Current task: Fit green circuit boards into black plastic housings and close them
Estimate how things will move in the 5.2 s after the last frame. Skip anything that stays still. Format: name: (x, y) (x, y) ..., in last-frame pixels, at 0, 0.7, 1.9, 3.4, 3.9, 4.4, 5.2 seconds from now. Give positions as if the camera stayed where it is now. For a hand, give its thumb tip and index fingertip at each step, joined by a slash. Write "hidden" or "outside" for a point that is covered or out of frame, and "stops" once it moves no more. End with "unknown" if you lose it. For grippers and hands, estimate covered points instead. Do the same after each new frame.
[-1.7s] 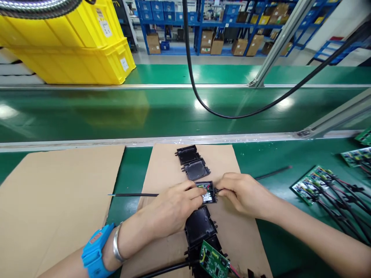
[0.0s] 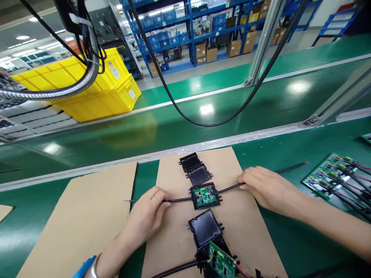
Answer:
black plastic housing: (205, 196) (145, 150) stops
green circuit board with cables: (205, 195) (145, 150) stops
green circuit board with cables: (222, 261) (222, 261) (202, 227) (205, 223) (205, 223) stops
left hand: (165, 197)/(168, 199) (180, 174)/(182, 171) (200, 251)/(197, 221) (191, 236)/(199, 210) (187, 228)/(188, 231) (187, 234)/(192, 240) (188, 225)/(191, 232)
right hand: (244, 180)/(240, 183) (223, 207)/(228, 208) (210, 233)/(207, 233) (213, 216)/(211, 219) (210, 217)/(208, 221) (208, 215)/(209, 221) (197, 221)/(197, 215)

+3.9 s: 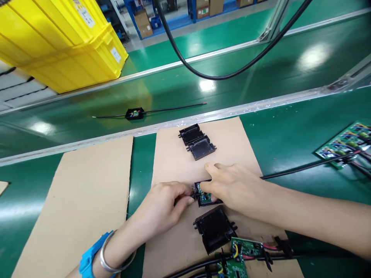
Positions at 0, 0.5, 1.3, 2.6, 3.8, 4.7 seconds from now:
black plastic housing: (207, 194) (207, 195) (208, 199) (211, 192) (215, 191) (192, 97)
green circuit board with cables: (206, 194) (206, 195) (207, 199) (211, 191) (214, 189) (192, 97)
left hand: (188, 198)/(190, 201) (189, 204)/(194, 209) (189, 196)/(192, 202) (207, 208)/(216, 202) (202, 207)/(221, 185) (168, 108)/(170, 108)
right hand: (213, 188)/(210, 192) (210, 186)/(211, 192) (198, 192)/(199, 186) (237, 186)/(235, 194) (233, 185)/(228, 191) (238, 87)/(232, 84)

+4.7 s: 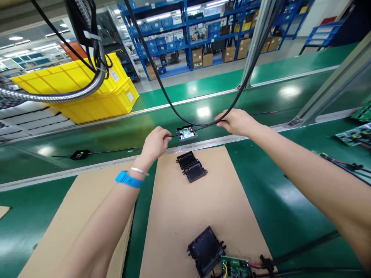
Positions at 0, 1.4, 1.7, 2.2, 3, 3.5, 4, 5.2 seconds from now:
black plastic housing: (187, 134) (161, 137) stops
green circuit board with cables: (187, 134) (161, 137) stops
black plastic housing: (195, 172) (193, 197) (197, 195) (194, 198) (198, 201) (198, 201) (198, 203) (201, 198)
green circuit board with cables: (236, 268) (193, 193) (195, 193) (192, 197) (197, 200) (197, 201) (197, 203) (200, 198)
left hand: (169, 140)/(170, 139) (196, 197)/(189, 190) (198, 204)/(190, 186) (197, 210)/(193, 189) (184, 203)/(187, 208) (179, 210)/(185, 208) (179, 206)/(187, 204) (194, 215)/(203, 208)
right hand: (220, 126)/(216, 123) (200, 190)/(192, 188) (200, 188)/(195, 188) (200, 197)/(198, 195) (206, 197)/(198, 200) (203, 194)/(195, 195) (190, 199)/(192, 195) (220, 190)/(217, 194)

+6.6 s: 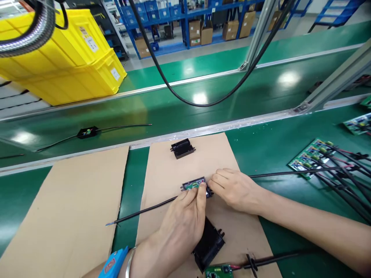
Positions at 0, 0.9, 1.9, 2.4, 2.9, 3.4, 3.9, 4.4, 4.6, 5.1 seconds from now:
black plastic housing: (197, 188) (195, 188) (62, 162) stops
green circuit board with cables: (196, 187) (195, 188) (62, 162) stops
black plastic housing: (209, 244) (209, 244) (207, 242) (203, 238) (210, 237) (205, 238) (204, 239) (202, 239) (202, 238) (199, 235)
green circuit board with cables: (219, 272) hidden outside (201, 255) (207, 244) (202, 244) (200, 245) (199, 247) (200, 247) (198, 242)
black plastic housing: (183, 148) (183, 148) (194, 195) stops
left hand: (194, 210)/(209, 186) (160, 193)/(162, 195) (199, 234)/(197, 206) (203, 268)/(204, 276) (204, 272)/(195, 236) (199, 266)/(197, 233) (200, 270)/(198, 230) (185, 262)/(183, 256) (186, 259)/(183, 277) (178, 252)/(183, 252)
right hand: (214, 187)/(213, 190) (236, 165)/(233, 169) (239, 275)/(236, 271) (222, 260)/(214, 266) (211, 242)/(211, 241) (205, 241)/(204, 242) (203, 243)/(206, 244) (205, 242)/(204, 247) stops

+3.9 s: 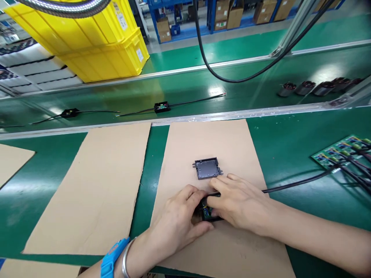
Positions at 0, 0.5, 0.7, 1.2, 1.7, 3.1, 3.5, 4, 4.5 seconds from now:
black plastic housing: (211, 208) (210, 209) (211, 210) (211, 207) (209, 209) (215, 203) (213, 203) (211, 199) (215, 203)
green circuit board with cables: (210, 208) (210, 211) (211, 212) (212, 208) (210, 210) (215, 201) (211, 199) (211, 196) (215, 202)
left hand: (209, 224)/(209, 196) (197, 216)/(195, 213) (198, 213)/(195, 226) (191, 209)/(195, 211) (190, 208)/(196, 206) (210, 219)/(223, 212) (209, 217)/(222, 213) (211, 219)/(224, 210) (198, 220)/(222, 213)
right hand: (213, 206)/(215, 208) (215, 207)/(214, 210) (214, 207)/(214, 210) (215, 205)/(213, 209) (202, 203)/(201, 195) (242, 200)/(243, 209) (240, 202)/(234, 213) (236, 210)/(231, 212) (238, 203)/(229, 203)

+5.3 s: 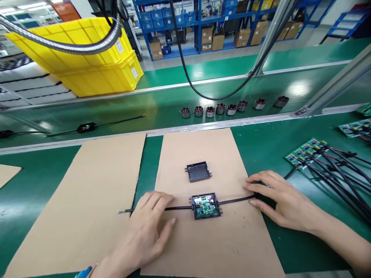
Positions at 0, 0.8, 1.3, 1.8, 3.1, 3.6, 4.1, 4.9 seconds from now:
black plastic housing: (205, 206) (174, 87) (124, 108) (124, 108) (124, 108) (124, 108) (124, 108) hidden
green circuit board with cables: (205, 206) (174, 87) (124, 108) (124, 108) (124, 108) (124, 108) (124, 108) hidden
black plastic housing: (198, 171) (198, 171) (198, 171) (205, 180) (199, 179) stops
panel of green circuit boards with cables: (306, 153) (306, 153) (306, 153) (291, 157) (228, 141) (229, 153) (225, 204) (224, 198)
left hand: (169, 215)/(176, 202) (150, 104)/(148, 103) (174, 136)/(174, 130) (209, 186)/(213, 169) (284, 167)/(267, 114) (341, 200)/(301, 185) outside/(227, 263) unknown
right hand: (254, 199)/(246, 191) (225, 100)/(219, 101) (235, 136)/(229, 134) (319, 163)/(322, 164) (323, 216)/(283, 185) (291, 209)/(279, 190) (331, 223)/(328, 220) (241, 216)/(235, 196)

